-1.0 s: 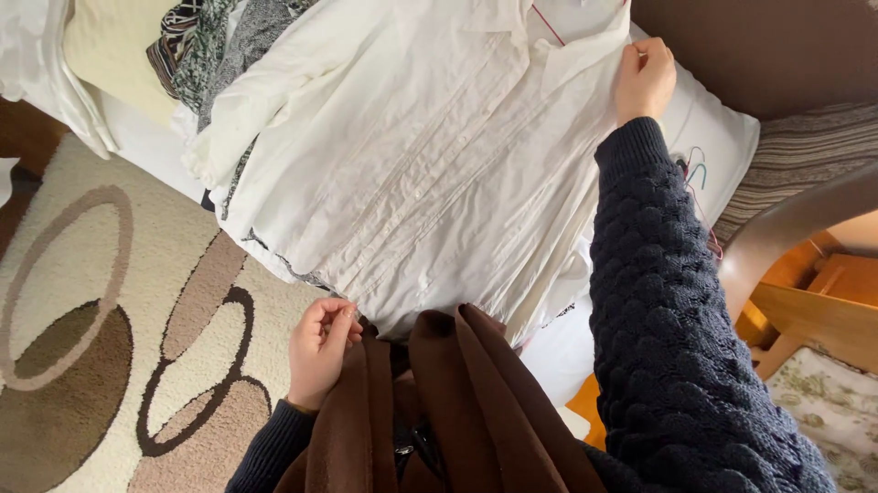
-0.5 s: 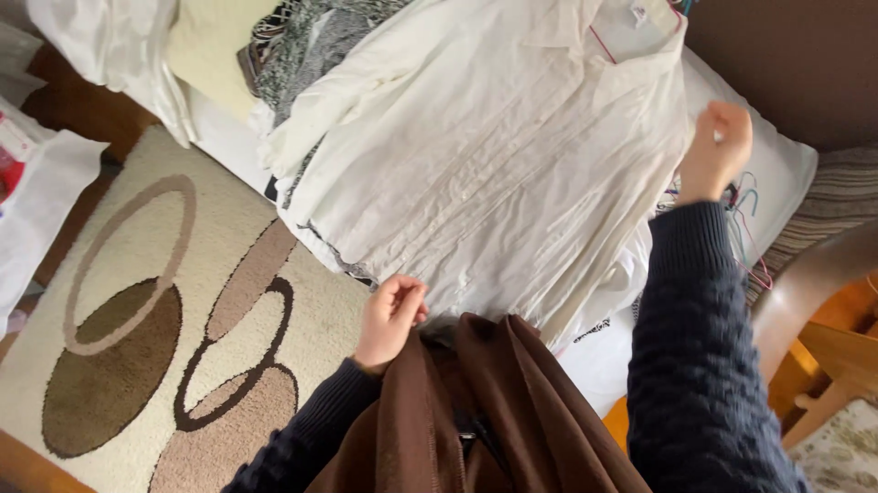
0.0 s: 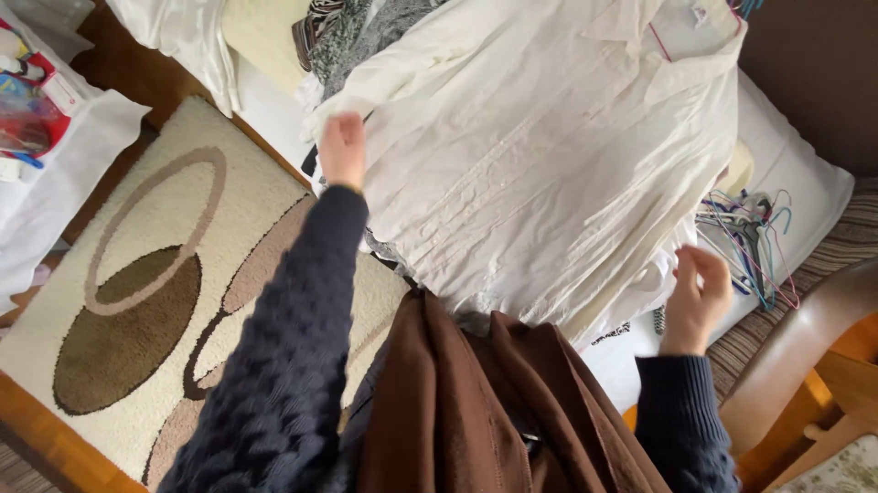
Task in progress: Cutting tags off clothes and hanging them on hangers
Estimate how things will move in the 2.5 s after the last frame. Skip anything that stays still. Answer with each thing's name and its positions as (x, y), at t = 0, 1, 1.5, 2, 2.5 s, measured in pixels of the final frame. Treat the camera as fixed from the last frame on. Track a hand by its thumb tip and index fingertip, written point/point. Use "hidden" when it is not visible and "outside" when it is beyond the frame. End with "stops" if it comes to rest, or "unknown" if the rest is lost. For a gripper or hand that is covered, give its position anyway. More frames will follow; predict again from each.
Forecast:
left hand: (361, 122)/(353, 119) (351, 64)/(340, 79) (361, 70)/(358, 70) (391, 170)/(390, 167) (475, 373)/(478, 369)
right hand: (685, 254)/(682, 246) (649, 260)/(642, 253) (659, 270)/(656, 263) (674, 303)/(673, 295) (706, 435)/(708, 430)

